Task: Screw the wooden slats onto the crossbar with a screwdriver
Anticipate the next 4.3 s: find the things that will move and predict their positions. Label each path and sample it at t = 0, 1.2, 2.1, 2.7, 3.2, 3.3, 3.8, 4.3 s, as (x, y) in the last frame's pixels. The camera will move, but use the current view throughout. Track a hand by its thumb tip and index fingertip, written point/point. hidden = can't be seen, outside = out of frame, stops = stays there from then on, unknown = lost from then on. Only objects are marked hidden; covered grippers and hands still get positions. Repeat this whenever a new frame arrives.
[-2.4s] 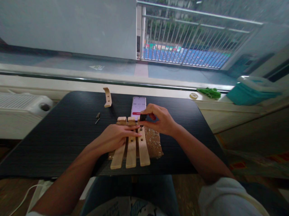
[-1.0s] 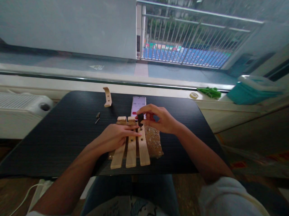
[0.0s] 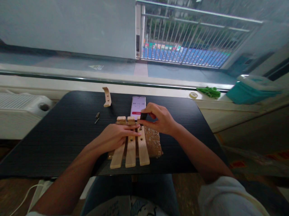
right hand: (138, 121)/(142, 115) (142, 120)/(135, 115) (140, 123)/(135, 118) (139, 123)/(138, 117) (138, 121)/(139, 115) (138, 121)/(139, 114) (138, 124)/(138, 117) (144, 120)/(136, 116)

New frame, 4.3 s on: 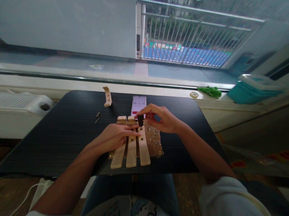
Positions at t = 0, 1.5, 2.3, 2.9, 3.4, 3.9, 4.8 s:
right hand: (145, 120)/(136, 116) (140, 123)/(137, 118) (143, 123)/(138, 117) (141, 124)/(140, 116) (140, 123)/(143, 116) (143, 122)/(135, 118) (141, 124)/(139, 117)

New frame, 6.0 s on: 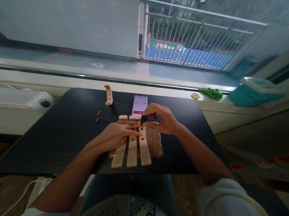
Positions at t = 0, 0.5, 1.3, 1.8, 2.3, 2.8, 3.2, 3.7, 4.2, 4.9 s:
right hand: (142, 126)/(142, 118) (145, 120)/(137, 114) (142, 122)/(141, 116) (141, 122)/(139, 116) (145, 120)/(139, 116) (144, 119)/(138, 116) (144, 121)/(140, 115) (142, 123)/(143, 115) (141, 122)/(138, 118) (144, 123)/(136, 118)

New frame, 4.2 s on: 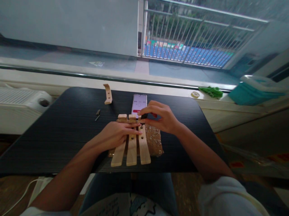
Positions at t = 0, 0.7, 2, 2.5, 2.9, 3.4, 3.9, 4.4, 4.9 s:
right hand: (141, 121)/(138, 116) (144, 121)/(136, 117) (141, 119)/(139, 112) (144, 119)/(138, 114) (142, 122)/(137, 116) (142, 122)/(140, 115) (141, 121)/(144, 114) (141, 121)/(142, 115) (146, 121)/(140, 113)

